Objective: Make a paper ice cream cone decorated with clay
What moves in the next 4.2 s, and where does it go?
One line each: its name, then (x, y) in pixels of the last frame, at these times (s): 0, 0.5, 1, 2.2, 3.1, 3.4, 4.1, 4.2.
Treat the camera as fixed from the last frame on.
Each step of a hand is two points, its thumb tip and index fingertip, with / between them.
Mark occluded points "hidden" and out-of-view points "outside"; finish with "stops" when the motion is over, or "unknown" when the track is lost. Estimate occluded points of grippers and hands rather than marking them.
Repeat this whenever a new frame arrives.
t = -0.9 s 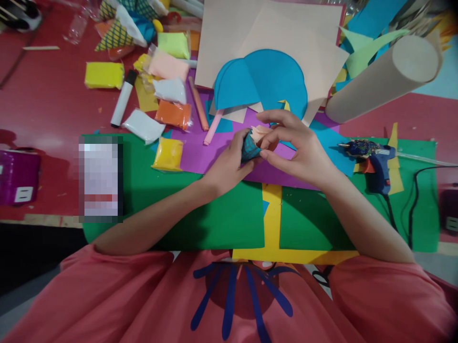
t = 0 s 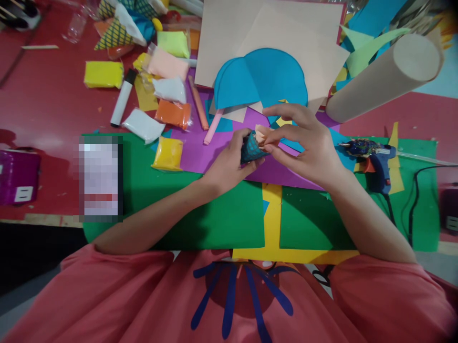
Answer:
right hand: (263, 146)/(260, 147) (259, 147)/(257, 149) (260, 147)/(256, 150) (262, 146)/(260, 149) (265, 145)/(254, 147) (264, 148)/(254, 151) (262, 149)/(256, 155) (262, 149)/(256, 156)

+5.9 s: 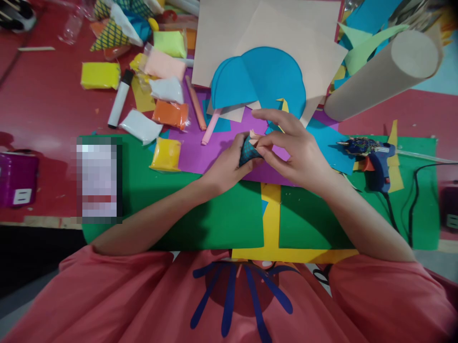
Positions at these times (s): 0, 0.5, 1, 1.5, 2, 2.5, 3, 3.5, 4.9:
blue paper cone with peach pleated top: (250, 150) (253, 146) (252, 146) (249, 148) (249, 149) (251, 149) (250, 146) (251, 140) (251, 151)
left hand: (264, 159)/(256, 140) (265, 154)/(258, 146) (266, 152)/(259, 151) (263, 162)/(253, 142) (263, 162)/(255, 138) (265, 162)/(252, 139) (259, 160)/(251, 137) (256, 156)/(250, 130) (250, 163)/(256, 139)
right hand: (259, 146)/(253, 154) (270, 134)/(265, 138) (267, 140)/(262, 145) (266, 146)/(259, 146) (262, 148)/(254, 150) (260, 152)/(251, 156) (257, 152)/(253, 158) (272, 139)/(267, 140) (262, 162)/(260, 163)

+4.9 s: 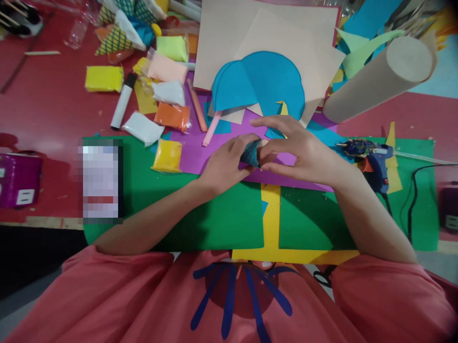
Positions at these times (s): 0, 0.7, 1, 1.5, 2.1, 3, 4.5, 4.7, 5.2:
left hand: (250, 165)/(256, 141) (259, 161)/(253, 134) (255, 160)/(253, 134) (260, 165)/(259, 137) (261, 165)/(254, 134) (258, 157)/(250, 131) (268, 153)/(261, 152) (267, 152)/(261, 151) (265, 149)/(256, 147)
right hand: (262, 164)/(260, 164) (262, 149)/(257, 155) (259, 146)/(254, 151) (274, 152)/(261, 144) (264, 151)/(258, 157) (259, 147)/(253, 154) (266, 150)/(264, 156) (264, 148)/(262, 155) (260, 147)/(258, 153)

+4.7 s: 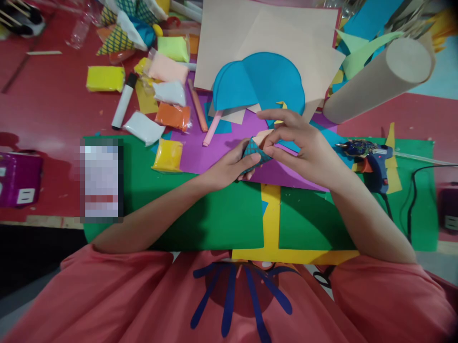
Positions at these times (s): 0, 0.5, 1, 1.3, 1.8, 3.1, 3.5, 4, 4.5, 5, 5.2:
blue paper cone with peach pleated top: (255, 152) (252, 145) (252, 150) (252, 154) (253, 156) (249, 141) (252, 134) (263, 162) (269, 167) (268, 174) (267, 172)
left hand: (267, 152)/(261, 151) (265, 149)/(256, 147) (265, 145)/(259, 152) (259, 135)/(265, 155) (262, 143)/(262, 161) (256, 141)/(253, 141) (256, 155)/(250, 124) (262, 173)/(268, 143) (256, 172)/(276, 149) (257, 167)/(260, 164) (260, 171)/(262, 170)
right hand: (264, 148)/(263, 155) (261, 147)/(258, 153) (262, 143)/(257, 144) (273, 143)/(265, 144) (266, 146)/(263, 154) (262, 145)/(260, 144) (282, 125)/(279, 131) (268, 167)/(266, 137) (272, 167)/(270, 152) (268, 172)/(261, 160) (268, 170)/(262, 155)

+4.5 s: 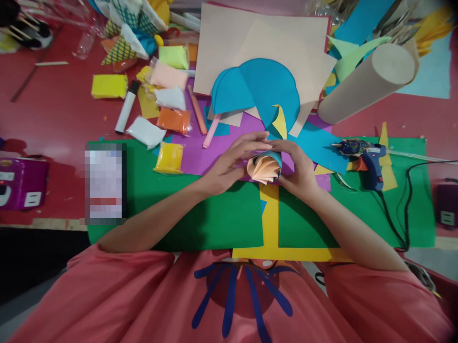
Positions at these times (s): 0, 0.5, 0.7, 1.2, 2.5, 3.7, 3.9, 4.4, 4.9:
blue paper cone with peach pleated top: (266, 167) (265, 173) (265, 172) (265, 174) (263, 179) (252, 153) (252, 152) (250, 156) (250, 157)
left hand: (253, 171)/(272, 149) (255, 166)/(257, 164) (257, 171)/(259, 169) (256, 170)/(256, 174) (255, 169)/(261, 172) (258, 169)/(254, 138) (261, 168)/(254, 135) (267, 174)/(258, 151) (266, 176)/(260, 147)
right hand: (269, 167)/(267, 152) (265, 172)/(259, 161) (266, 170)/(259, 156) (257, 177)/(261, 164) (252, 183)/(260, 172) (279, 149)/(268, 133) (265, 143)/(256, 140) (255, 145)/(260, 143) (258, 150)/(261, 151)

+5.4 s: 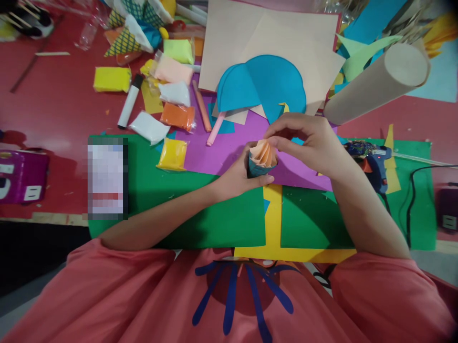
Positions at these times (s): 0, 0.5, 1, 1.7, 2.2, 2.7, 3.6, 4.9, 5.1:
blue paper cone with peach pleated top: (261, 159) (260, 159) (262, 161) (257, 160) (259, 151) (258, 153) (257, 152) (258, 150) (265, 153)
left hand: (274, 179)/(266, 150) (273, 179)/(268, 152) (274, 181)/(268, 155) (264, 161)/(266, 154) (260, 150)/(262, 142) (260, 150)/(261, 140) (270, 171)/(265, 152) (268, 163)/(274, 150) (271, 164)/(276, 151)
right hand: (265, 139)/(263, 139) (258, 147)/(260, 144) (259, 154)/(259, 152) (259, 155)/(261, 166) (259, 150)/(259, 159) (261, 156)/(266, 166) (273, 133)/(277, 139) (263, 170)/(268, 157) (257, 175)/(265, 152)

